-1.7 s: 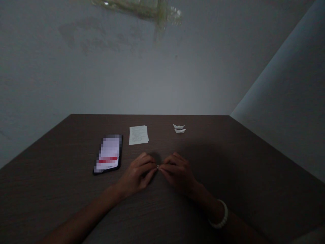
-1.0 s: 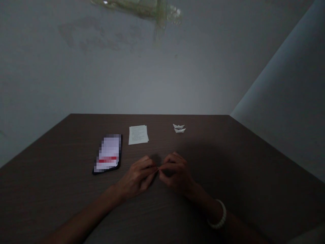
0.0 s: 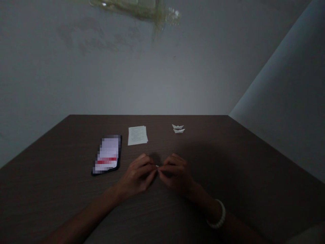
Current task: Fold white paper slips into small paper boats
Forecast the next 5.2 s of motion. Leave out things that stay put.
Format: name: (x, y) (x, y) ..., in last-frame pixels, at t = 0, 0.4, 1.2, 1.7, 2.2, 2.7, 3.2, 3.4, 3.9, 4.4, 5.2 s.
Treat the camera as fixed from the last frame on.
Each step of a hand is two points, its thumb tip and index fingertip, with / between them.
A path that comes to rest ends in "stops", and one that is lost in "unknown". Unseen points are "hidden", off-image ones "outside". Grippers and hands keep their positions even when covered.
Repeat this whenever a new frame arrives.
left hand: (155, 170)/(159, 171) (154, 172)/(155, 176) (156, 169)/(156, 172) (153, 168)/(158, 164) (156, 168)/(158, 163) (153, 169)/(158, 167) (156, 167)/(158, 169) (156, 169)/(160, 170) (154, 168)/(156, 170) (154, 169)/(154, 174) (155, 172)/(153, 175)
right hand: (160, 169)/(159, 172) (160, 171)/(161, 177) (162, 168)/(161, 170) (162, 170)/(161, 171) (163, 167)/(162, 165) (163, 167)/(162, 167) (161, 167)/(161, 168) (162, 166)/(162, 168) (160, 167)/(161, 169) stops

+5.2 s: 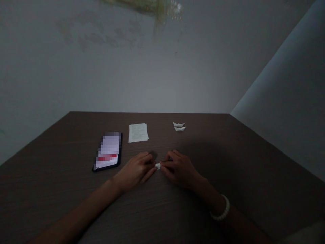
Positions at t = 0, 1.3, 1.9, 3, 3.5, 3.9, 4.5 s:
left hand: (156, 169)/(154, 172) (156, 168)/(156, 172) (156, 167)/(155, 174) (153, 166)/(158, 167) stops
right hand: (163, 168)/(162, 168) (159, 168)/(158, 170) (159, 166)/(158, 169) (160, 164)/(160, 165) (160, 163)/(161, 165) (162, 162)/(160, 165) (164, 162)/(161, 159)

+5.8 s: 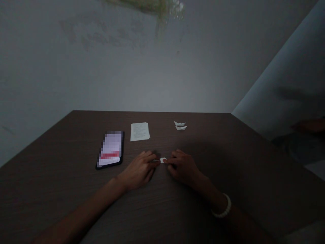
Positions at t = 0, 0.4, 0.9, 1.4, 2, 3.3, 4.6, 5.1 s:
white paper boat: (162, 161) (163, 160) (163, 159) (162, 159) (161, 159) (164, 159) (160, 154) (160, 155)
left hand: (155, 167)/(162, 166) (154, 169)/(163, 165) (154, 170)/(162, 165) (152, 172)/(160, 167) (149, 178)/(159, 166) (152, 177)/(161, 164) (157, 153)/(159, 152) (156, 153)/(160, 153)
right hand: (169, 164)/(164, 163) (166, 161)/(169, 164) (166, 158)/(168, 160) (167, 158)/(165, 159) (167, 157)/(166, 160) (174, 164)/(170, 157) (166, 156)/(167, 157) (166, 153)/(167, 158)

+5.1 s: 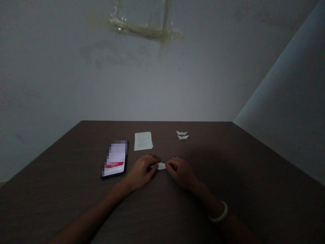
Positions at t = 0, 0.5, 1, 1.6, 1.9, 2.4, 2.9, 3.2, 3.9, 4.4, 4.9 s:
left hand: (158, 165)/(161, 165) (159, 165)/(161, 167) (157, 163)/(156, 166) (159, 163)/(155, 170) (159, 164)/(157, 170) (157, 166)/(151, 174) (156, 165)/(159, 163) (155, 165)/(156, 170) (157, 163)/(154, 170) (153, 161)/(152, 164) (155, 164)/(155, 165)
right hand: (167, 164)/(168, 169) (164, 165)/(162, 167) (161, 168)/(161, 168) (162, 168)/(163, 171) (164, 165)/(165, 171) (164, 166)/(167, 172) (163, 168)/(165, 173) (163, 168)/(164, 173) (162, 167)/(164, 173) (160, 175)/(163, 176) (161, 174)/(163, 175)

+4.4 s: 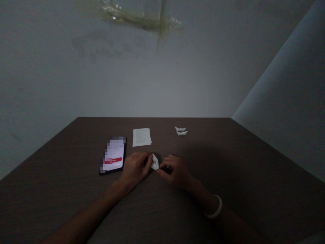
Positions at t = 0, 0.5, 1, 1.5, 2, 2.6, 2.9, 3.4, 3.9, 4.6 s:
left hand: (151, 158)/(150, 161) (153, 161)/(153, 161) (152, 160)/(152, 159) (154, 160)/(149, 164) (154, 162)/(150, 167) (155, 162)/(150, 164) (156, 163)/(156, 164) (155, 160)/(156, 163) (155, 162)/(150, 170) (150, 154)/(151, 156)
right hand: (158, 171)/(161, 173) (159, 170)/(161, 171) (160, 167)/(161, 171) (165, 159)/(166, 164) (164, 160)/(166, 166) (164, 159)/(166, 164) (163, 161)/(164, 163) (161, 161)/(162, 166) (162, 162)/(163, 166) (158, 171)/(157, 169)

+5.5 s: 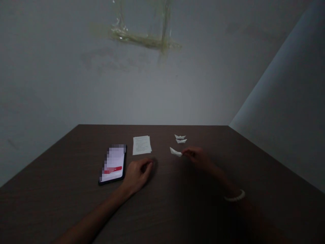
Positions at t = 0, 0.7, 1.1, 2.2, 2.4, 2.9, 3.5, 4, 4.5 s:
white paper boat: (176, 152) (182, 147) stops
left hand: (152, 164)/(154, 165) (153, 166)/(155, 170) (152, 165)/(154, 167) (157, 154)/(149, 153) (155, 152)/(148, 152) (152, 151)/(148, 152) stops
right hand: (185, 154)/(182, 154) (189, 144)/(186, 145) (191, 143)/(188, 143) (168, 178)/(164, 171) stops

